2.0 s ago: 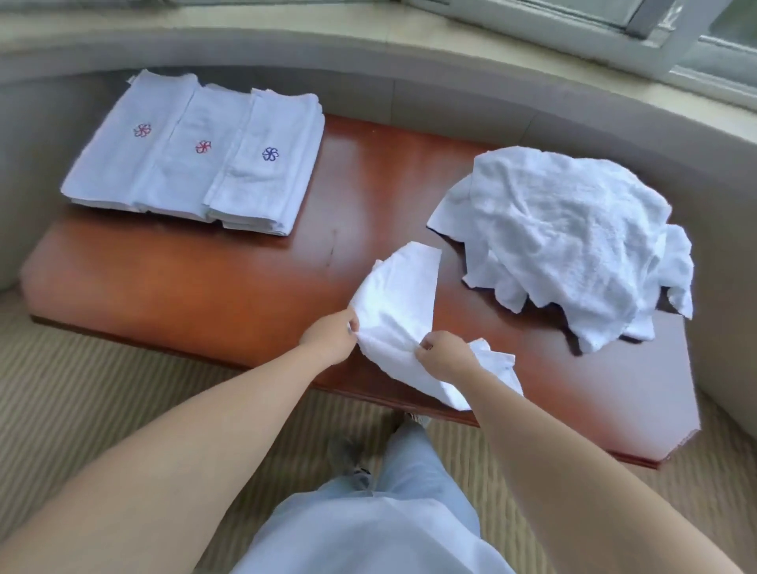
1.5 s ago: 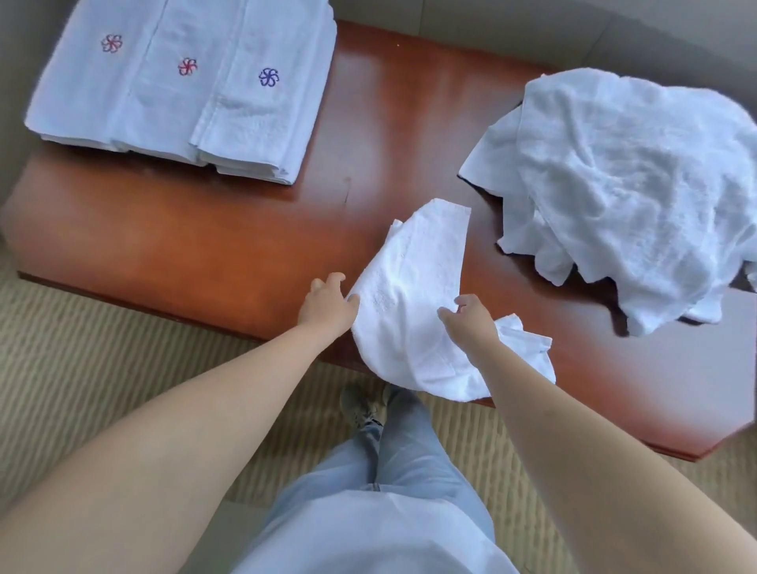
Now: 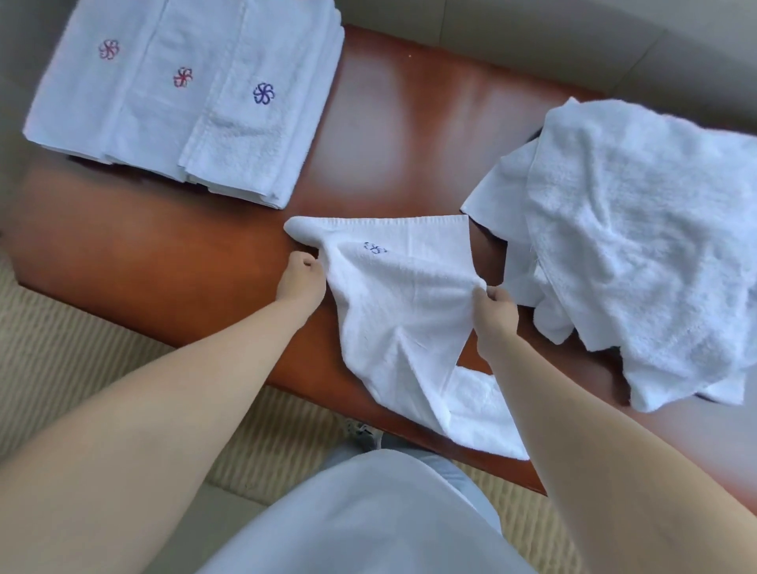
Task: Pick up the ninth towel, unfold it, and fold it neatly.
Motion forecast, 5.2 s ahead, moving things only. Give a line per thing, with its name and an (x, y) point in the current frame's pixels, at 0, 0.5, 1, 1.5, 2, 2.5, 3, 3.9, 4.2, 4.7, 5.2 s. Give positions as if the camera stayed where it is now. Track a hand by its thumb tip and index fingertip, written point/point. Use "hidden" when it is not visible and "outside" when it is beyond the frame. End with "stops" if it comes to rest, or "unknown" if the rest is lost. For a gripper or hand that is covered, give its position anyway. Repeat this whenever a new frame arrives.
white towel with blue flower: (405, 320) (402, 320) (372, 316) (408, 283) (410, 278) (404, 261) (348, 220) (361, 289) (363, 333) (394, 334) (400, 301)
left hand: (314, 264)/(314, 265) (352, 326)/(350, 327) (282, 267)/(277, 282) (323, 283)/(314, 274) (336, 253)/(335, 259) (284, 211)/(288, 218) (99, 79)/(114, 85) (166, 202)/(177, 178) (188, 274)/(184, 275) (231, 206)/(234, 158) (313, 346)/(304, 324)
right hand: (480, 291)/(475, 299) (446, 341)/(450, 344) (437, 285)/(443, 297) (478, 298)/(485, 312) (480, 297)/(485, 303) (512, 259)/(511, 261) (632, 152)/(629, 183) (651, 258)/(660, 243) (574, 373)/(573, 360) (590, 273)/(597, 223) (481, 388)/(489, 368)

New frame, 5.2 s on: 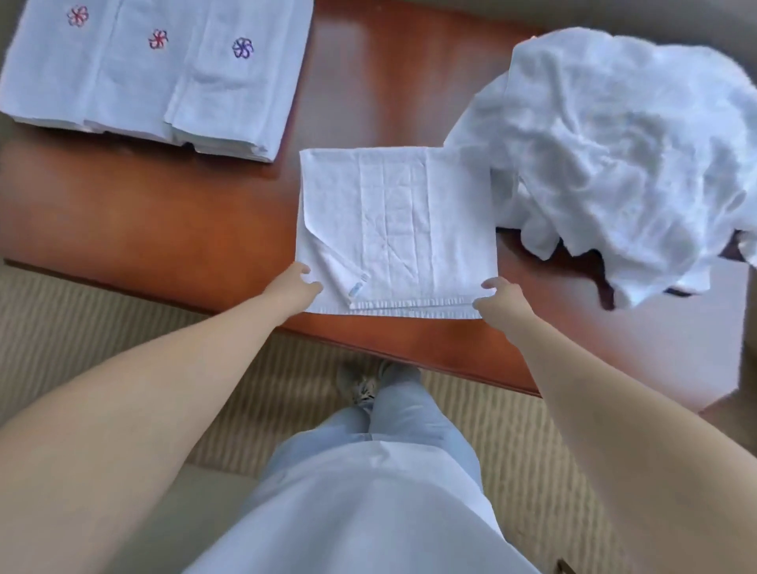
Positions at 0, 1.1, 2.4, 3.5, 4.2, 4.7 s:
left hand: (318, 283)/(306, 267) (302, 255)/(306, 259) (292, 194)/(291, 187) (304, 294)/(288, 302) (312, 297)/(298, 306) (298, 300)/(286, 308)
right hand: (482, 303)/(486, 287) (502, 273)/(503, 272) (504, 197)/(503, 196) (479, 304)/(481, 315) (477, 310)/(480, 318) (482, 313)/(485, 317)

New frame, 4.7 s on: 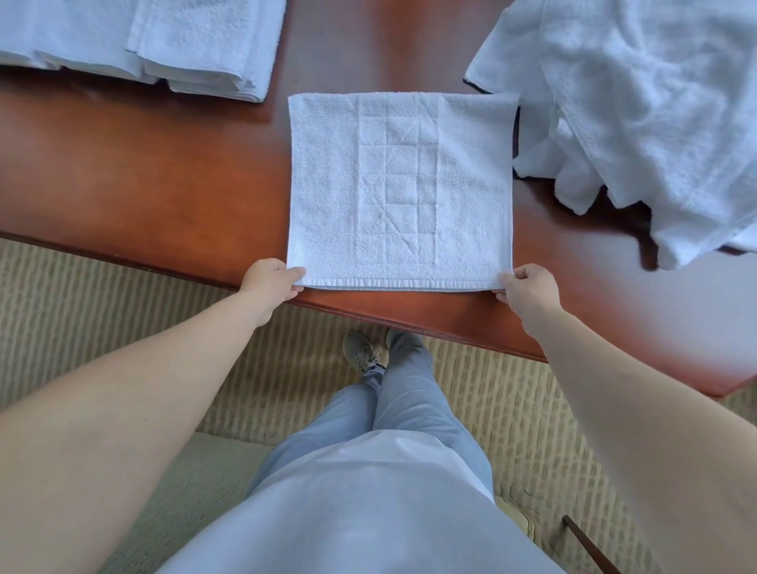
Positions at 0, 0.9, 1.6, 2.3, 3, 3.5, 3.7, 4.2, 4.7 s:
white towel with blue flower: (401, 192) (378, 130) (386, 223) (390, 175) (390, 168) (389, 174) (391, 171) (391, 170) (407, 173)
left hand: (299, 267)/(286, 275) outside (283, 286)/(289, 286) (262, 150)/(273, 163) (275, 125)/(278, 122) (375, 181)/(373, 150) (364, 177)/(364, 145) (339, 177)/(334, 141) (464, 147)/(469, 109)
right hand: (507, 278)/(510, 282) (629, 10)/(615, 6) (497, 304)/(483, 298) (520, 159)/(517, 179) (502, 125)/(499, 130) (406, 182)/(413, 153) (415, 182)/(417, 149) (453, 184)/(456, 152) (491, 209)/(497, 208)

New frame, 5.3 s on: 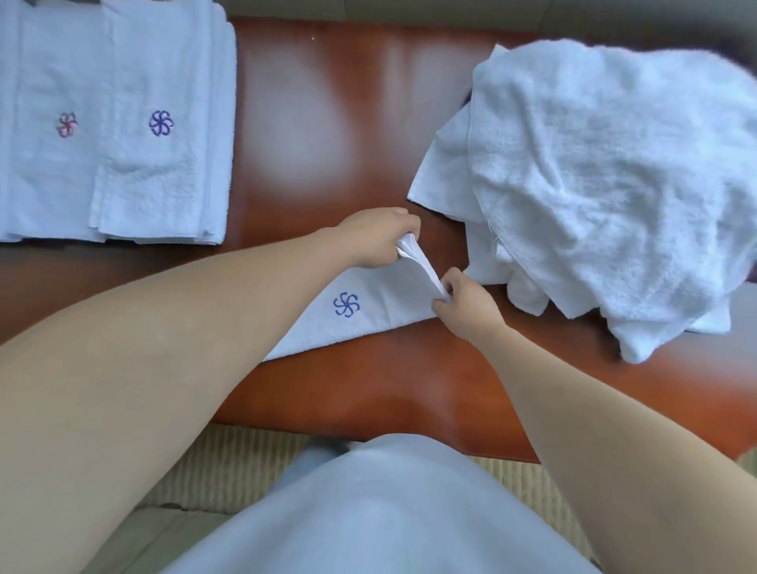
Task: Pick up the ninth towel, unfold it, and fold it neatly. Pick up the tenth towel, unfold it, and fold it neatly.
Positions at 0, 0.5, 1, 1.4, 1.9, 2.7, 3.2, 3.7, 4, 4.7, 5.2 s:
white towel with blue flower: (355, 298) (209, 315) outside outside outside outside (68, 124) (75, 131) stops
left hand: (392, 247)/(406, 247) (131, 274)/(123, 263) outside outside outside outside (27, 187)/(36, 147) (7, 239)/(19, 205) outside/(16, 241) (185, 455)/(220, 409) (332, 465)/(371, 421)
right hand: (441, 305)/(448, 299) (258, 274)/(240, 266) outside outside outside outside (77, 180)/(74, 149) (67, 256)/(72, 222) (42, 278)/(58, 245) (247, 517)/(282, 465) (384, 540)/(424, 494)

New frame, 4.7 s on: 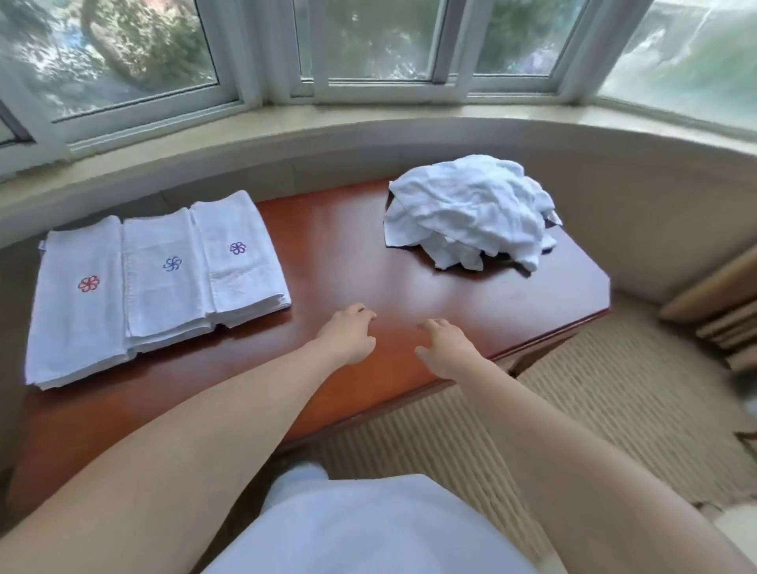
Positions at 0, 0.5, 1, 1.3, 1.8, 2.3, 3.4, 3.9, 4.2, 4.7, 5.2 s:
white towel with purple flower: (475, 207) (475, 207) (475, 207) (475, 207) (475, 207) (476, 205) (433, 286) (414, 313) (418, 314) (407, 329) (397, 328)
left hand: (371, 337)/(373, 316) (444, 298)/(446, 281) (433, 254)/(433, 243) (433, 245)/(432, 236) (464, 225)/(456, 215) (478, 205)/(467, 195) (382, 319)/(376, 323) (396, 333)/(373, 328) (401, 307)/(380, 301) (342, 332)/(336, 334) (360, 329)/(335, 329)
right hand: (421, 348)/(420, 323) (487, 318)/(488, 299) (463, 254)/(462, 241) (460, 240)/(457, 231) (502, 210)/(496, 202) (518, 182)/(520, 184) (434, 318)/(416, 322) (435, 299)/(426, 303) (411, 273)/(402, 267) (376, 266)/(367, 265) (387, 288)/(376, 289)

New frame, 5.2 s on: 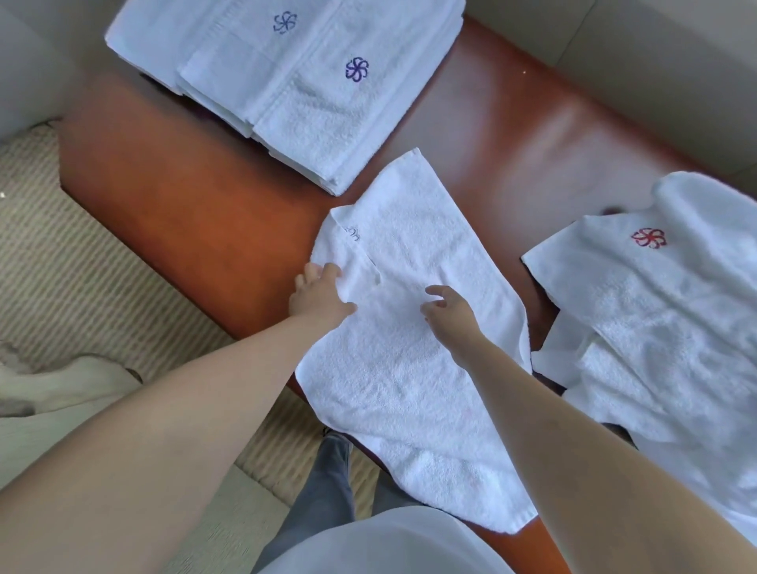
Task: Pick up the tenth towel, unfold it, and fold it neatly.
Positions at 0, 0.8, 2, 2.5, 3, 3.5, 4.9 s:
white towel with purple flower: (408, 343) (439, 340) (505, 349) (406, 330) (440, 333) (452, 340) (504, 222)
left hand: (353, 305)/(338, 274) (369, 308)/(373, 315) (454, 350)/(447, 361) (318, 288)/(323, 286) (379, 268)/(385, 273) (443, 324)/(431, 334) outside
right hand: (430, 309)/(426, 291) (352, 390)/(382, 371) (496, 397)/(493, 396) (411, 361)/(414, 356) (575, 374)/(566, 376) (544, 363)/(545, 366) outside

